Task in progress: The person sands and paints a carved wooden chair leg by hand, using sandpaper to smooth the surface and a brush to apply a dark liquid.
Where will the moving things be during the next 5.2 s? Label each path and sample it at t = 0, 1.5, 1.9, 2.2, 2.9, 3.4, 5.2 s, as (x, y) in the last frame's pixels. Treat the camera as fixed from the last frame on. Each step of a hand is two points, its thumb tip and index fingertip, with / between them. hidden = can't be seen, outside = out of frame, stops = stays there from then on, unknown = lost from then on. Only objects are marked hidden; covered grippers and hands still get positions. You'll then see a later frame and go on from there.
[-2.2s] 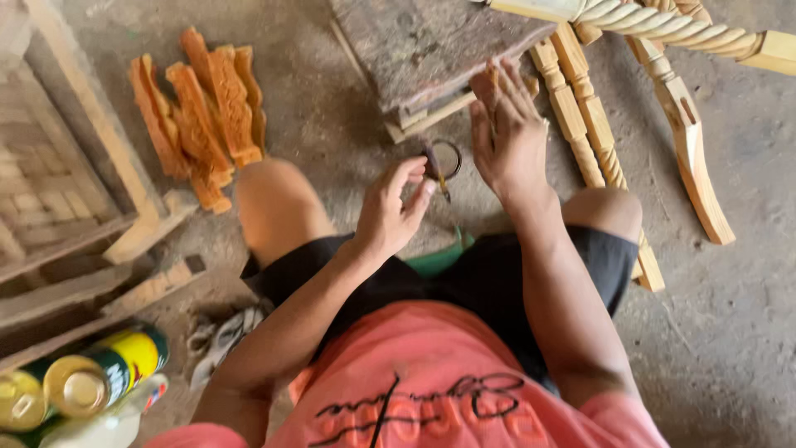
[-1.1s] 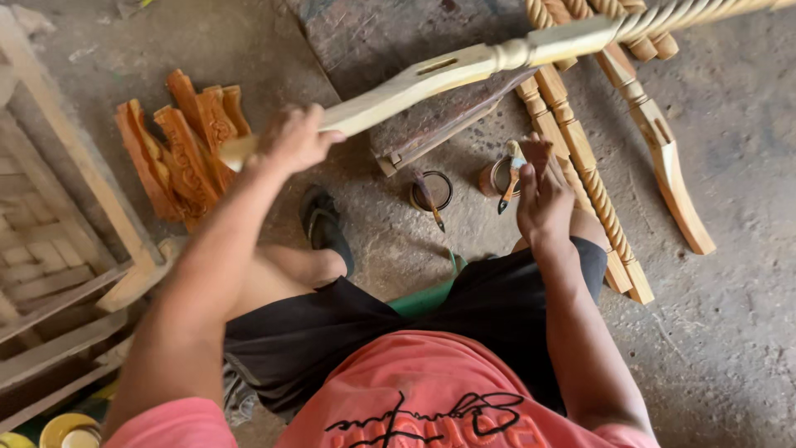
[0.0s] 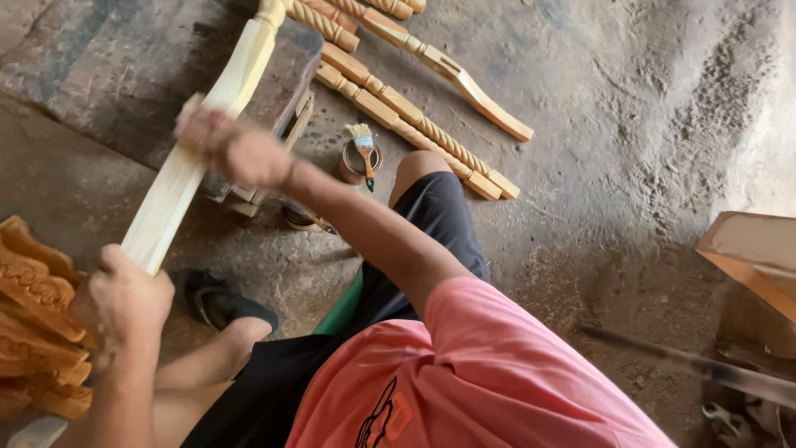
pale carved wooden chair leg: (267, 17) outside (250, 5) (250, 7) (257, 12) (264, 6) (255, 11)
folded piece of brown sandpaper: (193, 118) (221, 21) (250, 32) (171, 180) (137, 241) (144, 232) (215, 67)
left hand: (158, 272)/(127, 267) (156, 275)/(131, 270) (137, 271)/(109, 249) (133, 272)/(110, 246) (170, 271)/(147, 265) (156, 268)/(139, 260) (154, 251)/(108, 241)
right hand: (186, 172)/(158, 153) (202, 50)/(192, 47) (234, 69)/(222, 68) (197, 168)/(184, 152) (181, 191)/(162, 194) (182, 191)/(159, 191) (224, 121)/(203, 96)

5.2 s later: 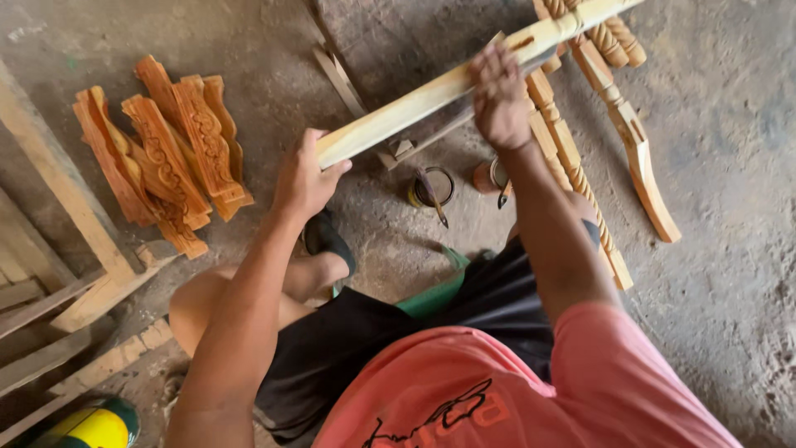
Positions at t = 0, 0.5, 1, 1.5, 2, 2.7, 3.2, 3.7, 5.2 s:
pale carved wooden chair leg: (566, 26) (541, 16) (568, 17) (567, 8) (558, 18) (498, 29) (501, 34) (512, 35) (540, 21)
folded piece of brown sandpaper: (494, 50) (475, 56) (374, 125) (555, 36) (517, 72) (292, 120) (375, 81) (452, 67) (419, 83)
left hand: (349, 162)/(326, 135) (352, 158)/(335, 132) (344, 170)/(331, 149) (342, 152)/(343, 152) (292, 112)/(298, 112) (229, 169)/(222, 161) (281, 176)/(261, 155) (295, 177)/(274, 149) (303, 185)/(292, 167)
right hand: (464, 94)/(466, 67) (436, 114)/(444, 79) (434, 110)/(416, 96) (549, 42)/(565, 20) (508, 85)/(522, 57) (315, 138)/(298, 110) (381, 95)/(380, 69) (424, 72)/(409, 73) (428, 113)/(421, 83)

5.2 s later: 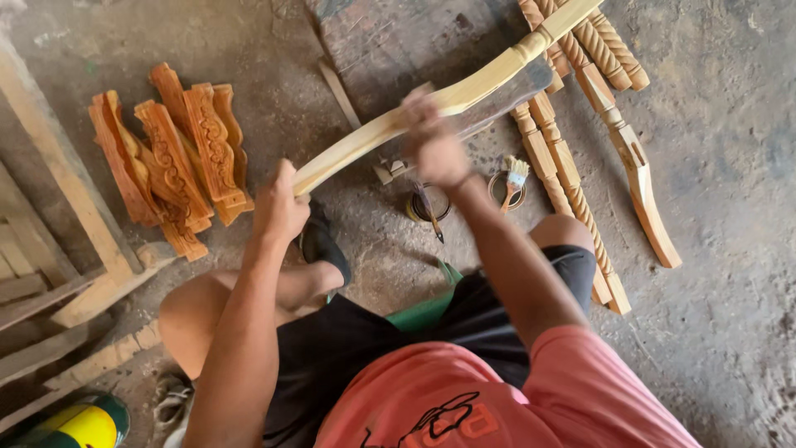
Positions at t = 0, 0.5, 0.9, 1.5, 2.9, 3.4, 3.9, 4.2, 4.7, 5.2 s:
pale carved wooden chair leg: (532, 45) (539, 26) (552, 15) (414, 95) (457, 88) (453, 99) (460, 90) (461, 89) (438, 93) (463, 87)
folded piece of brown sandpaper: (419, 100) (491, 97) (548, 97) (570, 91) (557, 49) (469, 86) (565, 44) (554, 46) (472, 64) (436, 115)
left hand: (305, 192)/(295, 175) (402, 128)/(358, 70) (475, 77)/(462, 54) (333, 137)/(339, 88) (417, 114)/(404, 95) (434, 125)/(406, 96) (425, 127)/(402, 95) (427, 120)/(403, 93) (421, 113)/(406, 83) (409, 107)/(404, 87)
right hand: (427, 128)/(421, 99) (485, 121)/(480, 97) (544, 112)/(548, 94) (563, 105)/(566, 85) (530, 69)/(531, 49) (509, 90)/(508, 64) (531, 65)/(534, 45) (527, 60)/(525, 43) (448, 99)/(452, 68) (439, 137)/(443, 113)

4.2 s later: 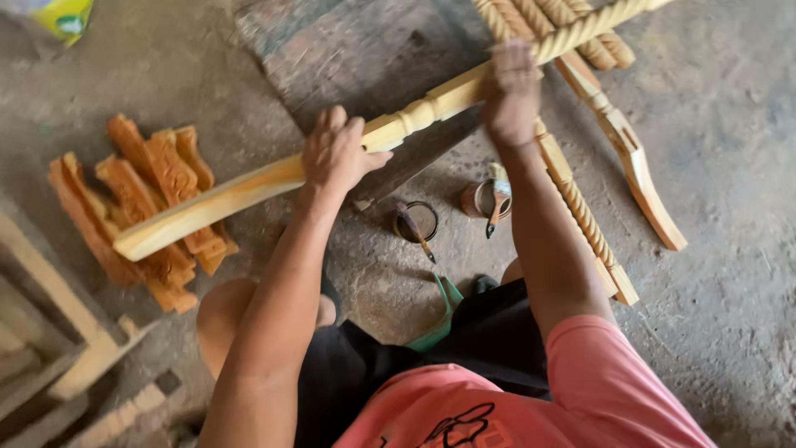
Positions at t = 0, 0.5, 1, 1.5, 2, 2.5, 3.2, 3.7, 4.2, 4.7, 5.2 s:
pale carved wooden chair leg: (418, 115) (395, 120) (423, 107) (378, 125) (356, 136) (364, 138) (362, 134) (355, 136) (357, 116) (346, 120) (324, 122)
folded piece of brown sandpaper: (511, 52) (422, 91) (392, 151) (485, 170) (526, 88) (617, 34) (620, 33) (602, 47) (483, 68) (530, 71) (528, 73)
left hand: (387, 152)/(357, 128) (381, 144)/(359, 116) (369, 137)/(360, 117) (343, 157)/(321, 129) (447, 132)/(424, 96) (456, 125)/(428, 107) (455, 122)/(425, 99) (443, 126)/(420, 90) (450, 113)/(432, 82) (443, 109)/(415, 85) (424, 101)/(399, 100)
right hand: (484, 71)/(480, 53) (402, 131)/(401, 99) (399, 174)/(398, 148) (486, 184)/(489, 158) (524, 111)/(525, 85) (588, 46)/(590, 25) (571, 48)/(573, 50) (572, 56)/(574, 37) (514, 81)/(516, 47) (539, 74)/(541, 68) (529, 94)/(519, 68)

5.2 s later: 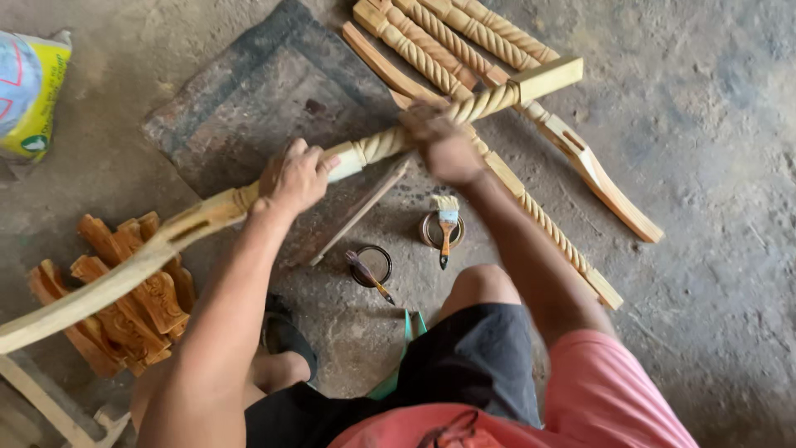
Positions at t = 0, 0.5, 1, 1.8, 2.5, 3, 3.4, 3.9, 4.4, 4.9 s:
pale carved wooden chair leg: (249, 198) (251, 203) (282, 184) (278, 215) (271, 223) (290, 215) (276, 231) (290, 221) (237, 233) (220, 239)
folded piece of brown sandpaper: (419, 118) (431, 115) (415, 153) (328, 163) (275, 209) (320, 173) (293, 195) (338, 150) (363, 149) (524, 81)
left hand: (337, 161)/(321, 162) (317, 149)/(307, 157) (338, 181)/(311, 148) (222, 287)/(206, 261) (227, 263)/(226, 250) (254, 256)/(237, 230) (253, 277)/(240, 257) (258, 258)/(254, 241) (261, 253)/(220, 215) (352, 187)/(326, 175)
right hand: (425, 136)/(409, 116) (438, 134)/(429, 129) (418, 170)/(405, 144) (322, 183)/(310, 158) (274, 235)/(263, 215) (340, 197)/(333, 177) (312, 200)/(306, 186) (337, 171)/(338, 146) (352, 175)/(350, 146) (508, 98)/(510, 84)

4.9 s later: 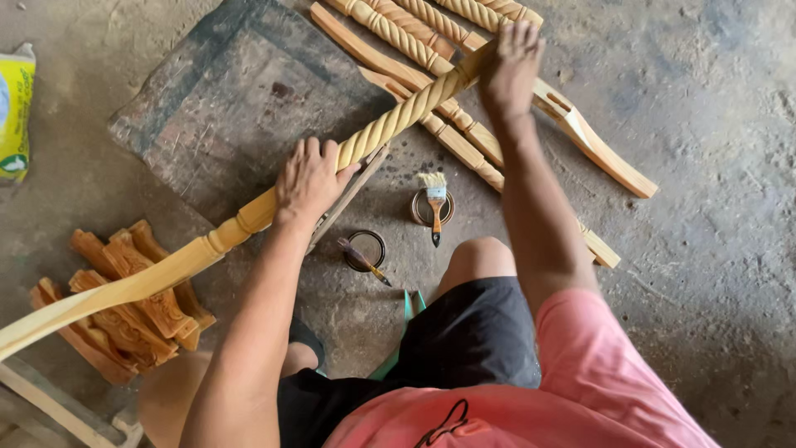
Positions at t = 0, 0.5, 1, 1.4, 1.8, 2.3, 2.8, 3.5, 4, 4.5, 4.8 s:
pale carved wooden chair leg: (230, 234) (223, 231) (204, 221) (215, 220) (212, 217) (211, 220) (216, 217) (206, 221) (217, 219) (242, 223) (284, 182)
folded piece of brown sandpaper: (517, 32) (453, 68) (508, 45) (521, 23) (477, 36) (482, 41) (517, 23) (561, 22) (328, 131) (339, 137) (207, 276)
left hand: (355, 166)/(326, 157) (356, 172)/(319, 160) (343, 172)/(313, 158) (346, 162)/(320, 152) (346, 152)/(319, 147) (343, 152)/(316, 148) (347, 152)/(321, 149) (343, 149)/(315, 145) (306, 150)/(281, 136) (158, 327)/(129, 314) (224, 301)/(201, 285)
right hand: (503, 53)/(503, 38) (442, 92)/(441, 55) (493, 72)/(500, 40) (494, 53)/(495, 30) (472, 51)/(471, 13) (486, 55)/(478, 31) (492, 44)/(507, 23) (518, 31)/(520, 14) (326, 163)/(313, 136) (328, 157)/(316, 130) (226, 297)/(196, 288)

